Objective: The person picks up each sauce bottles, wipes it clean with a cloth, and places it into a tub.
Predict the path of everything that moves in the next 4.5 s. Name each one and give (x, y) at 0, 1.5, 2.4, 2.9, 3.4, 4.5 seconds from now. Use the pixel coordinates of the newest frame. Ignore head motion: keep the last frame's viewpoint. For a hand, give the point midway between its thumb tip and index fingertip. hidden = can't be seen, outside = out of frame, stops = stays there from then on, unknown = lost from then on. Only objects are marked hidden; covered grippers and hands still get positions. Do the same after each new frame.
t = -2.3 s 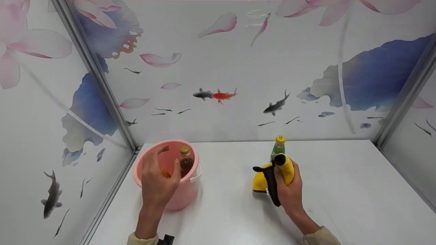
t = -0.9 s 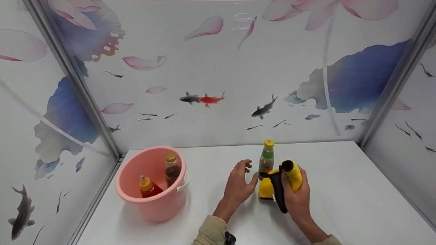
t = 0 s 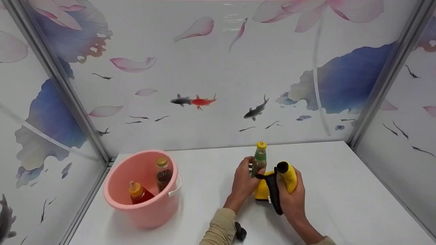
green-labeled sauce bottle with yellow cap: (260, 162) (249, 182) (234, 170) (243, 180) (249, 185) (242, 177)
yellow and black cloth: (275, 184) (258, 170) (249, 179) (253, 178) (257, 175) (252, 179)
left hand: (262, 163) (252, 179) (240, 169) (245, 177) (252, 181) (242, 176)
right hand: (283, 170) (261, 159) (250, 168) (256, 165) (260, 163) (254, 167)

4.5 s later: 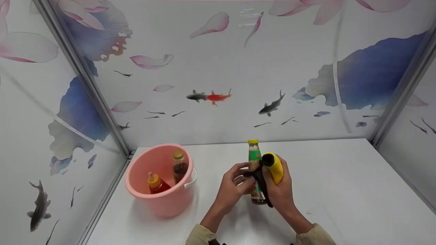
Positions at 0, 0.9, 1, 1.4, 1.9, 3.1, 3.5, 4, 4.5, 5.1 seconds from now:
green-labeled sauce bottle with yellow cap: (256, 172) (260, 178) (258, 176) (253, 171) (254, 171) (257, 176) (253, 170) (256, 174) (262, 184) (256, 174)
left hand: (256, 171) (263, 177) (261, 175) (254, 171) (255, 171) (260, 175) (254, 172) (258, 175) (264, 181) (259, 174)

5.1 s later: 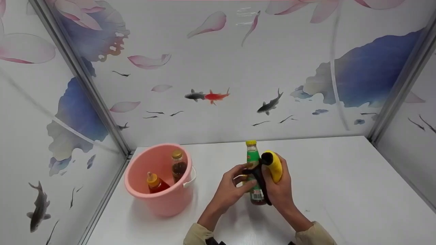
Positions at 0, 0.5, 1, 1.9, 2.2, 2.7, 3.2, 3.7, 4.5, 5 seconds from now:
green-labeled sauce bottle with yellow cap: (255, 173) (255, 173) (260, 180) (253, 170) (254, 171) (257, 177) (259, 178) (254, 171) (259, 177) (259, 179)

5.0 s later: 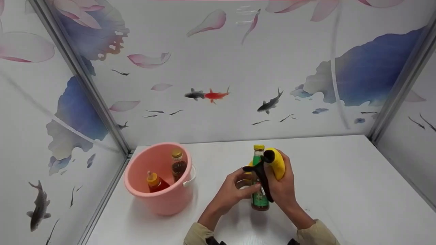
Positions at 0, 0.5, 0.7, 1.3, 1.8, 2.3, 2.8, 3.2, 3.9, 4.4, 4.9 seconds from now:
green-labeled sauce bottle with yellow cap: (260, 178) (252, 168) (253, 170) (259, 177) (256, 174) (252, 170) (257, 177) stops

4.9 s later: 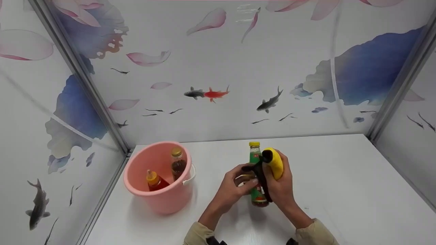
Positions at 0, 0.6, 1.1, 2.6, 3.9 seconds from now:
green-labeled sauce bottle with yellow cap: (257, 174) (243, 162) (207, 148) (171, 159) (167, 180)
yellow and black cloth: (266, 170) (267, 171) (274, 173) (282, 175) (286, 174)
left hand: (259, 173) (245, 160) (210, 149) (176, 156) (179, 163)
right hand: (269, 158) (270, 158) (280, 160) (289, 162) (294, 161)

